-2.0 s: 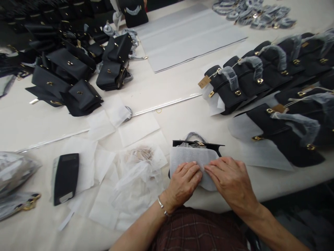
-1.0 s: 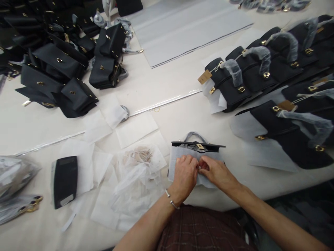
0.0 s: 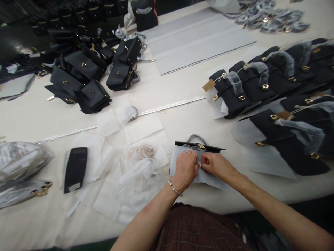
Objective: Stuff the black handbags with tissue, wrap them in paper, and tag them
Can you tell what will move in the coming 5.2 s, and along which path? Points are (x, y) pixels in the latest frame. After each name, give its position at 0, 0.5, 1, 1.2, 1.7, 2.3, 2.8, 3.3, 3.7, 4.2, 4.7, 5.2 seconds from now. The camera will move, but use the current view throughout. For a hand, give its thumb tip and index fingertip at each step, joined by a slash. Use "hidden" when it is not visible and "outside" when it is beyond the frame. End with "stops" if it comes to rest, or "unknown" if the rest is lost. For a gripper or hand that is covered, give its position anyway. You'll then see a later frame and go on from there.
black handbag with gold clasp: (199, 160) (198, 161) (198, 163) (198, 163) (197, 164) (196, 159) (198, 168) (200, 170) (200, 170) (198, 170) (196, 170) (196, 172)
white wrapping paper sheet: (198, 167) (197, 164) (197, 167) (199, 168) (203, 172) (202, 168) (197, 175) (199, 177) (200, 179) stops
left hand: (196, 162)/(196, 162) (191, 166)/(196, 163) (192, 169)/(200, 166) (194, 174)/(202, 168) (204, 174)/(202, 166) (203, 171)/(202, 162) (203, 172)/(198, 165) (206, 180)/(195, 167) (198, 188)/(196, 168) (199, 188)/(202, 176) (196, 184)/(200, 177) (200, 194)/(200, 179)
right hand: (204, 164)/(204, 165) (200, 165)/(200, 164) (209, 179)/(201, 174) (211, 180)/(208, 178) (210, 147)/(210, 143) (193, 144)/(194, 146) (202, 168)/(200, 164) (207, 175)/(201, 173) (208, 181)/(200, 176) (205, 172)/(200, 172) (206, 171)/(203, 176) (202, 167)/(205, 171)

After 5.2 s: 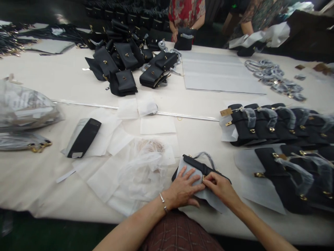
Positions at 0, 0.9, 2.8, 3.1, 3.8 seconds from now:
black handbag with gold clasp: (202, 178) (211, 149) (217, 146) stops
white wrapping paper sheet: (202, 187) (202, 159) (206, 155) stops
translucent plastic bag of tags: (145, 165) (145, 165) hidden (155, 155) (153, 150)
left hand: (201, 200)/(204, 185) (200, 154)/(200, 140) unknown

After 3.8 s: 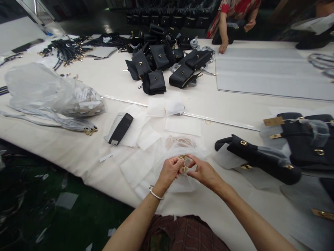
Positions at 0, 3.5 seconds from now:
brown hang tags with string: (183, 166) (249, 152)
left hand: (184, 159)/(183, 167) (253, 159)/(253, 158)
right hand: (189, 173)/(184, 157) (251, 154)/(244, 154)

